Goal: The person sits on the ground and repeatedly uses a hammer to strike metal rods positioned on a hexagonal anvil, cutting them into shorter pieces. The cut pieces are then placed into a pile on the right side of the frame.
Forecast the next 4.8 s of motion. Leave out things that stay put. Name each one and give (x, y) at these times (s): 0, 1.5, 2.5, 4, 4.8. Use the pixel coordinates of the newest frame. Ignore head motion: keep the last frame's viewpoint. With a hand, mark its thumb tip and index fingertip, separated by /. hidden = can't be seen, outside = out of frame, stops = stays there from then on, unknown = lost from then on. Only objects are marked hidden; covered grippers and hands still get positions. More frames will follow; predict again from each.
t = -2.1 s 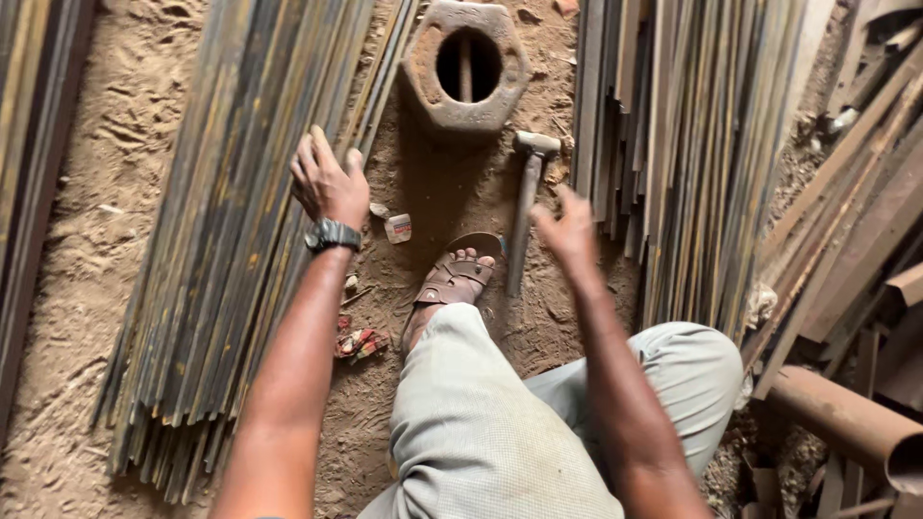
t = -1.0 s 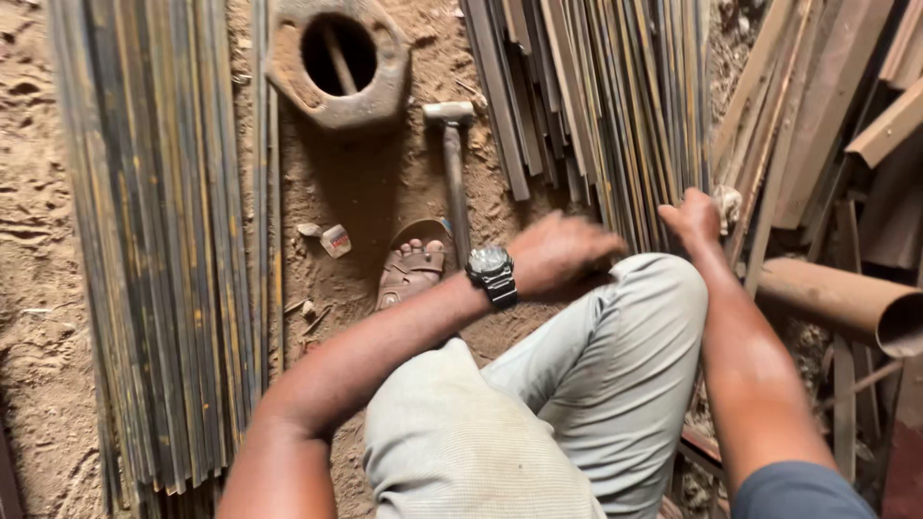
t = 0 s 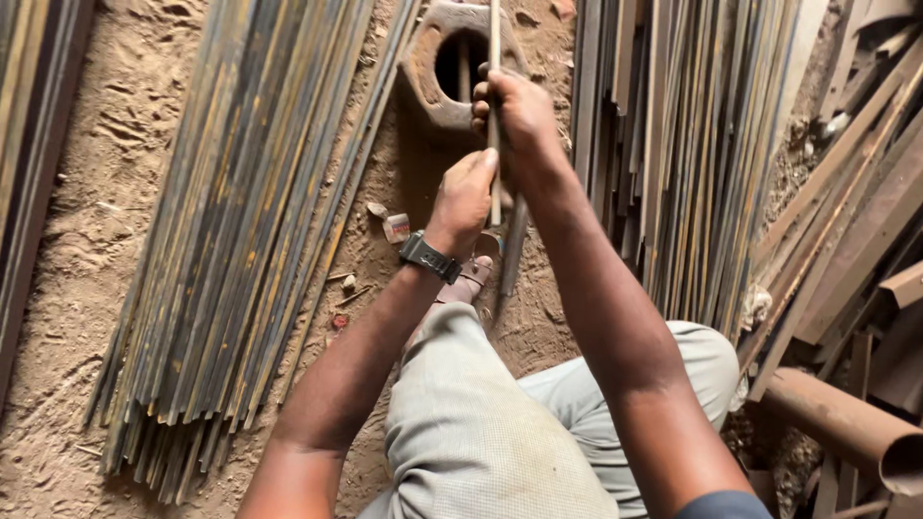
metal hammer: (515, 238) (528, 204) (512, 173) hidden (515, 197)
thin square steel rod: (495, 87) (495, 31) (477, 91) (503, 53) (488, 76)
left hand: (490, 146)/(509, 169) outside/(513, 18) (474, 75)/(487, 91) (461, 31)/(535, 30) (482, 89)/(520, 95)
right hand: (497, 64)/(486, 70) (517, 213)/(521, 221) (507, 226)/(519, 214) (501, 210)/(515, 206) (503, 214)/(514, 218)

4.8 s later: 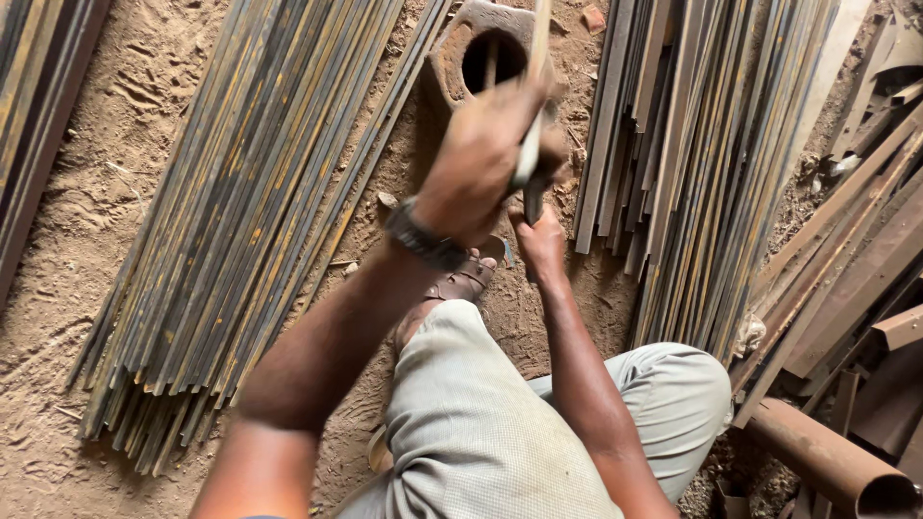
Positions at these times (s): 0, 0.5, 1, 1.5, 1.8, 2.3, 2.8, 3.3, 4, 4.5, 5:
metal hammer: (534, 199) (565, 148) (537, 110) (556, 149) (556, 190) (555, 170) (554, 149) (579, 121) (538, 136) stops
thin square steel rod: (538, 72) (489, 63) (497, 56) (526, 91) (587, 42) (591, 36) (489, 84) (446, 169) (437, 164) (137, 230) (328, 273)
left hand: (531, 85)/(567, 96) (468, 122)/(477, 156) (481, 105)/(490, 143) (513, 171)/(533, 175) outside/(608, 29) outside/(607, 41) (494, 77)/(499, 108) (399, 295)/(409, 315) (381, 336)/(380, 345) (202, 242)/(250, 216) (319, 239)/(344, 260)
right hand: (514, 214)/(524, 219) (551, 212)/(546, 219) (533, 161)/(528, 176) (542, 195)/(548, 199) (540, 195)/(547, 202) (534, 198)/(541, 205) (533, 194)/(557, 169) (561, 179)/(603, 148) (531, 186)/(551, 160) (536, 192)/(547, 176) (533, 189)/(548, 168)

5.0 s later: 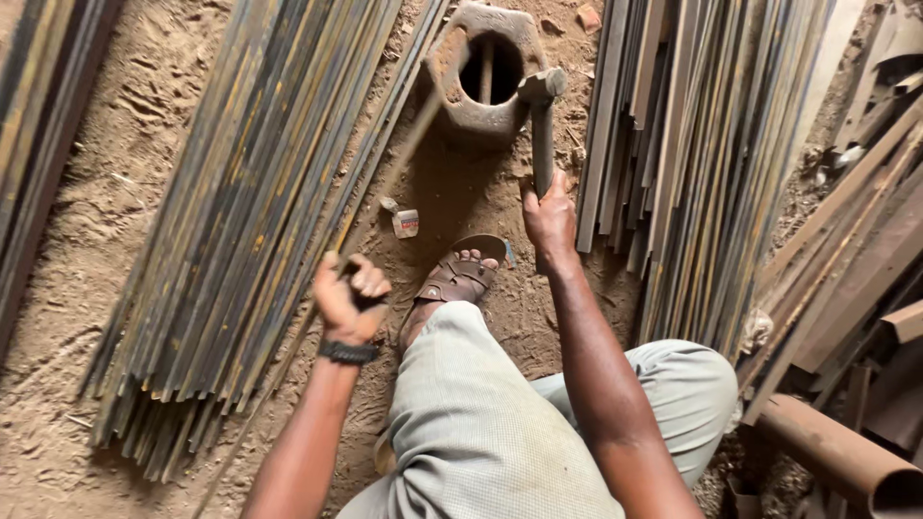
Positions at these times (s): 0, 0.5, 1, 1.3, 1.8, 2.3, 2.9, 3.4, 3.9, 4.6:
metal hammer: (542, 140) (549, 139) (581, 87) (594, 35) (545, 52) (556, 51) (530, 223) stops
thin square steel rod: (335, 281) (398, 243) (424, 207) (432, 194) (440, 186) (450, 190) hidden hidden hidden hidden
left hand: (325, 249)/(349, 268) (389, 256)/(411, 267) (370, 290)/(367, 309) (382, 288)/(376, 318) (388, 292)/(387, 317) (403, 299)/(396, 316) (333, 189)/(296, 163) (730, 404)/(766, 350) (477, 459)/(504, 433) (545, 416)/(555, 365)
right hand: (535, 191)/(549, 170) (528, 184)/(551, 165) (575, 153)/(610, 112) (585, 76)/(623, 29) (554, 103)/(581, 56) (554, 104)/(584, 67) (512, 239)/(540, 218) (703, 251)/(705, 257) (689, 307)/(712, 309) (678, 313)/(712, 315)

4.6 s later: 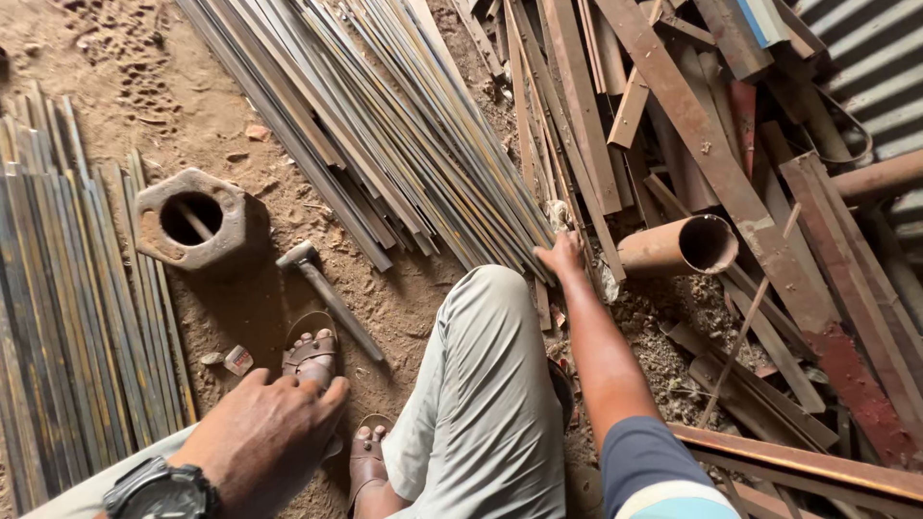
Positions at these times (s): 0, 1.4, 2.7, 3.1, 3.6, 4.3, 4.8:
metal hammer: (327, 296) (327, 296) (327, 296) (340, 276) (330, 282) (295, 234) (205, 222)
thin square steel rod: hidden (486, 137) (112, 171) (19, 143) (13, 159) (168, 168) (169, 159)
left hand: (324, 439)/(323, 394) (354, 444)/(342, 398) (145, 247)/(180, 249) (37, 175)/(74, 178) (41, 200)/(75, 169) (236, 260)/(249, 273) (234, 237)/(245, 254)
right hand: (534, 248)/(559, 227) (526, 233)/(535, 229) (193, 172)/(181, 206) (370, 319)/(388, 300) (353, 317)/(361, 317) (331, 271)/(350, 282) (247, 257)/(270, 253)

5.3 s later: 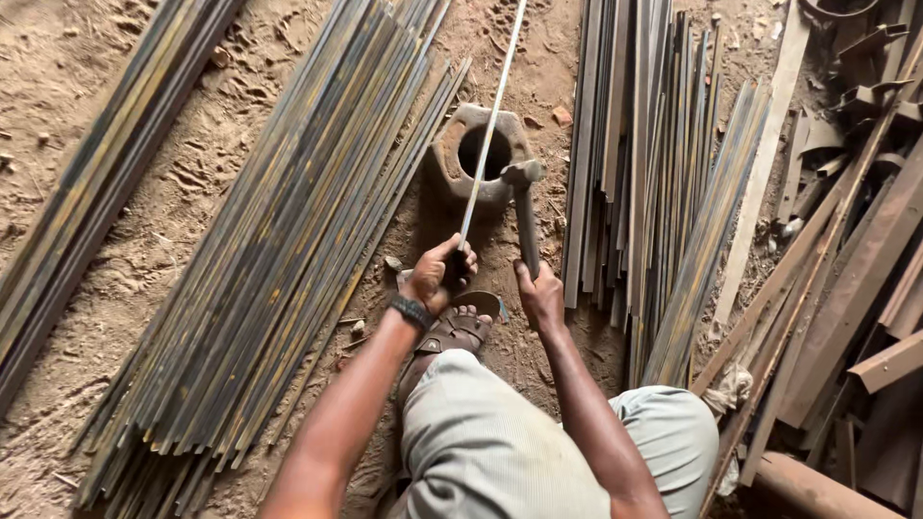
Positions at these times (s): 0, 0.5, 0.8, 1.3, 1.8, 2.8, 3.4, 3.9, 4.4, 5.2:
metal hammer: (525, 219) (524, 245) (523, 247) (524, 225) (575, 205) (531, 249) (531, 267) (531, 267) (533, 244) (520, 187)
thin square steel rod: (493, 123) (552, 45) (557, 41) (521, 94) (483, 143) (538, 99) (558, 68) (561, 68) (537, 102) (485, 148)
left hand: (456, 233)/(464, 249) (532, 93)/(556, 110) (535, 85)/(556, 112) (507, 128)/(507, 160) (429, 293)/(436, 318) (517, 148)/(550, 139) (534, 92)/(571, 109) (534, 86)/(575, 107) (511, 122)/(531, 149) (444, 290)/(448, 306)
right hand: (521, 266)/(526, 275) (516, 269)/(521, 275) (515, 269)/(519, 276) (515, 267)/(521, 274) (541, 255)/(542, 266) (522, 273)/(529, 276) (521, 269)/(522, 280) (520, 272)/(522, 279) (516, 268)/(521, 278) (522, 238)/(526, 241)

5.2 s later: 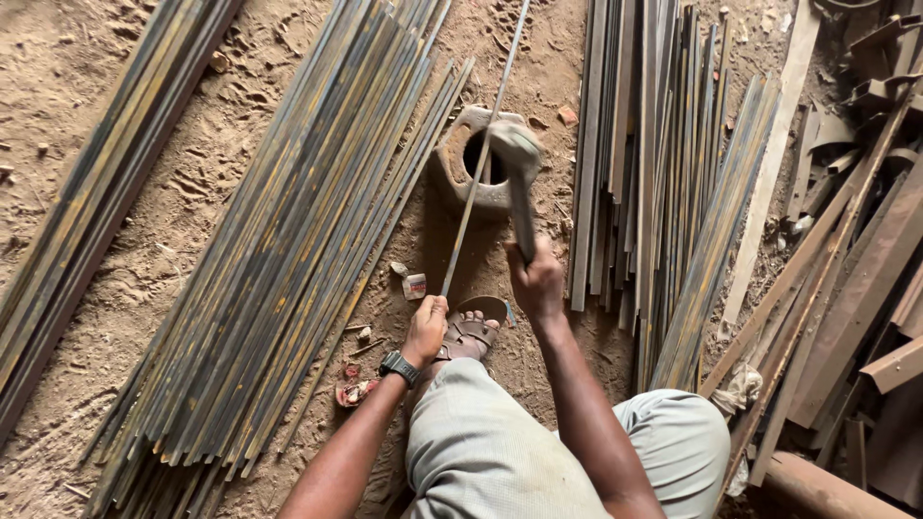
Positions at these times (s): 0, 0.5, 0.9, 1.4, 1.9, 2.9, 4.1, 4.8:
metal hammer: (519, 195) (527, 234) (527, 237) (526, 240) (525, 244) (531, 226) (530, 276) (528, 238)
thin square steel rod: (483, 151) (498, 135) (557, 89) (557, 95) (487, 138) (461, 207) (576, 67) (509, 124)
left hand: (440, 299)/(445, 315) (468, 222)/(474, 242) (531, 115)/(569, 144) (521, 118)/(584, 129) (434, 282)/(440, 307) (385, 396)/(396, 410) (553, 90)/(602, 91) (481, 212)/(493, 231)
right hand: (521, 246)/(525, 249) (520, 283)/(532, 291) (507, 284)/(520, 284) (505, 284)/(517, 287) (508, 287)/(520, 299) (526, 270)/(537, 277) (517, 287)/(519, 290) (512, 274)/(519, 283)

